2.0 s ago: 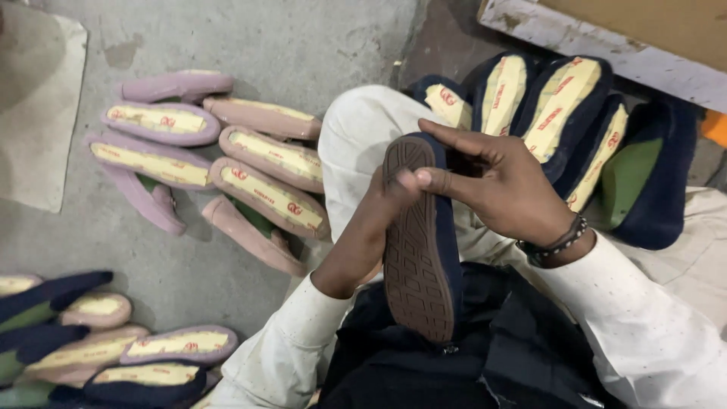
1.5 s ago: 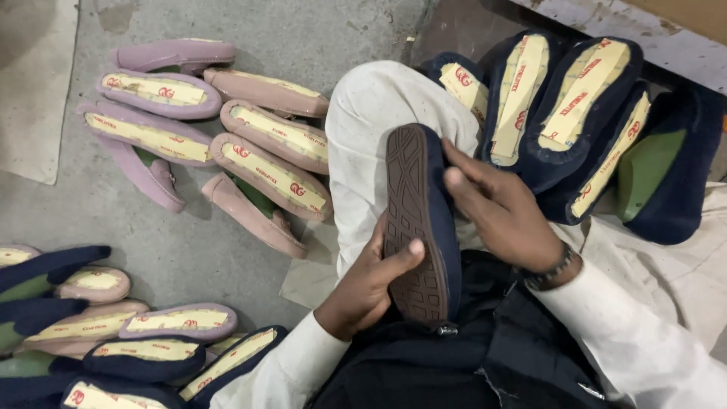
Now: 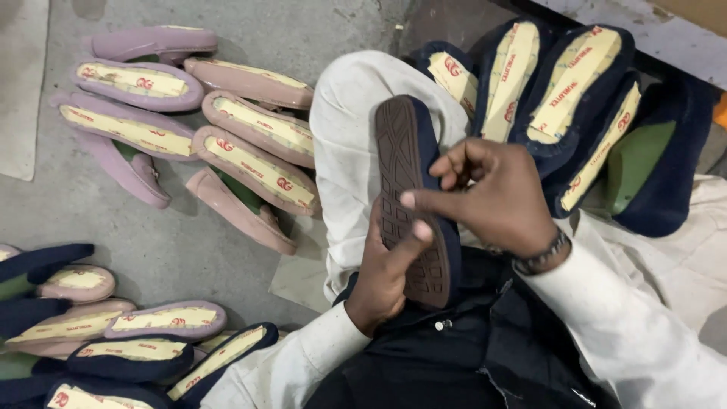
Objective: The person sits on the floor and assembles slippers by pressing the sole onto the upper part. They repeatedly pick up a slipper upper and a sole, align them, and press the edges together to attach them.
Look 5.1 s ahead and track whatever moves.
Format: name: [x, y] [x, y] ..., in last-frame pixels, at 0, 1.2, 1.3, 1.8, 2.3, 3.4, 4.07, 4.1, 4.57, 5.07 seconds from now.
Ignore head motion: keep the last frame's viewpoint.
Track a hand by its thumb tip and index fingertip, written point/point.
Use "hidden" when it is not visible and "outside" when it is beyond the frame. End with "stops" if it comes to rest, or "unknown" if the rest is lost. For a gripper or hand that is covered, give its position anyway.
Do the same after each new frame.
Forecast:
navy slipper with brown sole: [416, 201] [364, 224] [365, 221] [370, 229] [402, 248] [450, 169] [475, 212] [476, 211] outside outside
left hand: [420, 223]/[402, 182] [362, 223]/[321, 158] [365, 223]/[324, 158] [371, 223]/[351, 176] [383, 198]/[395, 184] [469, 150]/[427, 60] [494, 186]/[498, 135] [498, 195]/[495, 135] outside/[189, 18] outside
right hand: [412, 197]/[439, 180] [413, 268]/[409, 229] [413, 266]/[410, 227] [389, 250]/[403, 219] [399, 218]/[411, 193] [445, 297]/[451, 194] [497, 175]/[487, 146] [504, 172]/[486, 142] [576, 172]/[555, 149] [569, 173]/[557, 159]

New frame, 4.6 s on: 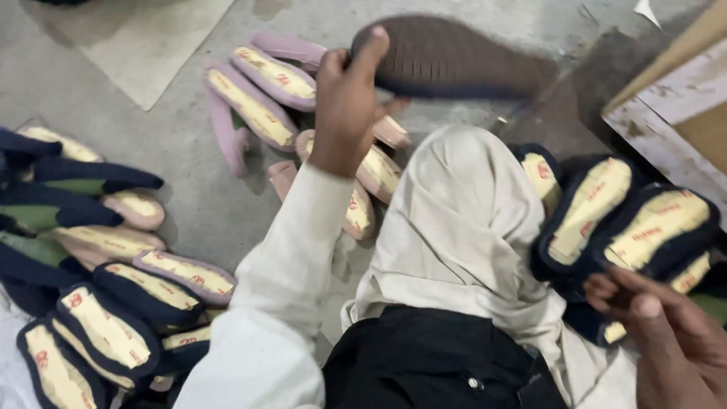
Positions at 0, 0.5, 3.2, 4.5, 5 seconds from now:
navy slipper with brown sole: [452, 59] outside hidden hidden hidden
navy slipper upper: [703, 334] [703, 334] [703, 334] outside [582, 194]
brown rubber sole: hidden hidden outside outside [599, 285]
brown board box lid: [704, 142] hidden outside outside outside
left hand: [378, 32]/[368, 52] [425, 18]/[422, 3] outside outside [620, 176]/[618, 145]
right hand: [643, 296]/[624, 270] [616, 301]/[606, 285] outside outside [640, 284]/[651, 256]

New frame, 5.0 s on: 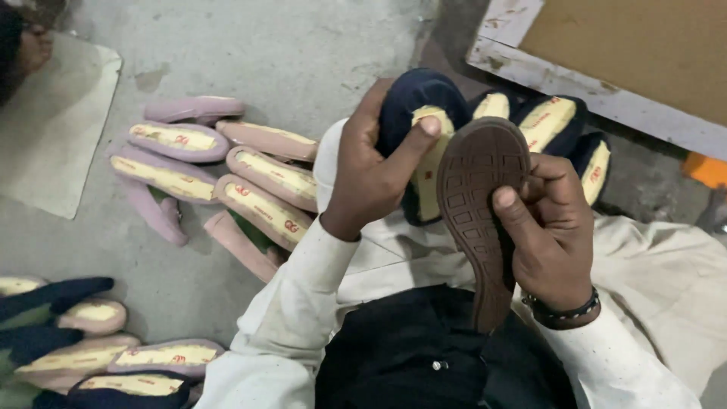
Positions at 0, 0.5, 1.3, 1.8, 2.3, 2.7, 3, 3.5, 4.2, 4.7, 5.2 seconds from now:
navy slipper upper: [420, 142] [404, 135] [410, 140] [399, 152] [383, 207] [409, 215] [400, 219] [397, 224] [412, 212] [421, 217] [429, 217]
brown rubber sole: [483, 210] [441, 178] [442, 183] [430, 191] [440, 207] [431, 233] [416, 232] [410, 236] [410, 241] [418, 246] [424, 244]
left hand: [432, 115]/[427, 89] [365, 94]/[418, 57] [424, 102]/[432, 69] [411, 112]/[409, 87] [355, 284]/[321, 246] [399, 316]/[375, 243] [392, 313]/[371, 244] [388, 312]/[370, 246] [430, 219]/[421, 151] [418, 208]/[428, 160] [421, 212]/[441, 170]
right hand: [509, 196]/[513, 167] [453, 162]/[476, 107] [457, 165]/[479, 112] [442, 174]/[458, 123] [508, 154]/[541, 107] [470, 185]/[483, 142] [444, 180]/[459, 149] [431, 180]/[451, 152] [430, 214]/[447, 192] [441, 217]/[444, 211] [443, 223]/[459, 227]

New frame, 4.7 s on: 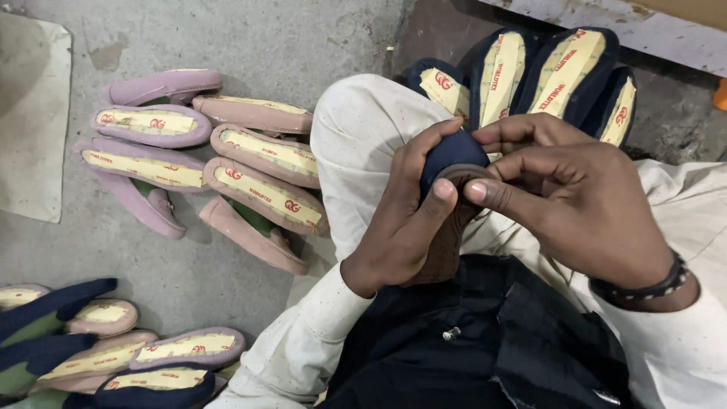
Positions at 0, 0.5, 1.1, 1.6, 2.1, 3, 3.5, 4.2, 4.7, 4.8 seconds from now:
navy slipper upper: [446, 193] [455, 192] [454, 211] [451, 232] [449, 233] [448, 194] [449, 190] [434, 194] [403, 194] [392, 211]
brown rubber sole: [446, 227] [452, 223] [434, 215] [429, 238] [427, 237] [428, 200] [430, 201] [415, 203] [410, 215] [392, 237]
left hand: [448, 186]/[451, 125] [453, 191]/[467, 136] [415, 116]/[450, 88] [470, 202]/[440, 122] [458, 201]/[429, 135] [460, 226]/[428, 176] [483, 236]/[432, 191] [453, 233]/[414, 180] [385, 290]/[377, 184] [346, 259]/[331, 189]
right hand: [470, 191]/[471, 183] [470, 197]/[487, 199] [470, 110]/[450, 86] [447, 156]/[433, 126] [443, 188]/[423, 129] [443, 295]/[476, 202] [479, 287]/[491, 216] [406, 168]/[430, 159] [451, 182]/[437, 124] [471, 235]/[451, 182]

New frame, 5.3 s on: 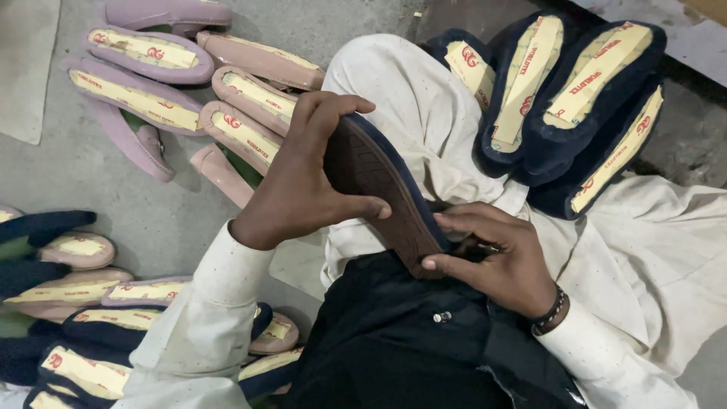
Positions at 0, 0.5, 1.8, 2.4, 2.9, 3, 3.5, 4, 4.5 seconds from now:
navy slipper upper: [400, 184] [400, 187] [431, 179] [443, 155] [454, 177] [467, 186] [505, 185] [396, 126] outside
brown rubber sole: [383, 199] [389, 203] [428, 209] [441, 162] [470, 185] [480, 201] [497, 211] [417, 122] hidden
left hand: [389, 212]/[369, 107] [413, 198]/[372, 133] [389, 108]/[396, 157] [391, 21]/[400, 26] [486, 171]/[474, 64] [497, 179]/[498, 83] [518, 167]/[527, 125] [384, 57]/[338, 83] outside
right hand: [429, 262]/[435, 218] [413, 217]/[424, 190] [467, 109]/[441, 131] [448, 243]/[458, 142] [487, 229]/[487, 157] [541, 172]/[524, 110] [533, 149]/[515, 132] [598, 177]/[564, 147] [532, 173]/[531, 164]

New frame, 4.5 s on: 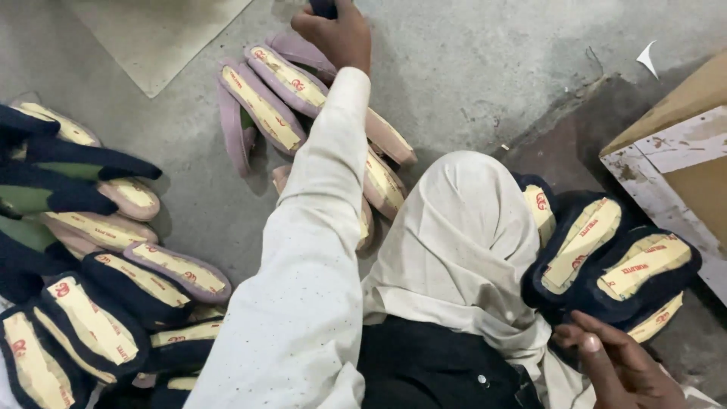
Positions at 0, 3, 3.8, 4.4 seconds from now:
navy slipper upper: [579, 245] [579, 245] [595, 252] [564, 235]
brown rubber sole: hidden outside outside [629, 296]
brown board box lid: [702, 199] outside outside outside
left hand: outside/[326, 11] outside [634, 302]/[592, 235] [628, 220]/[618, 193]
right hand: [578, 327]/[574, 317] outside outside [652, 302]/[699, 265]

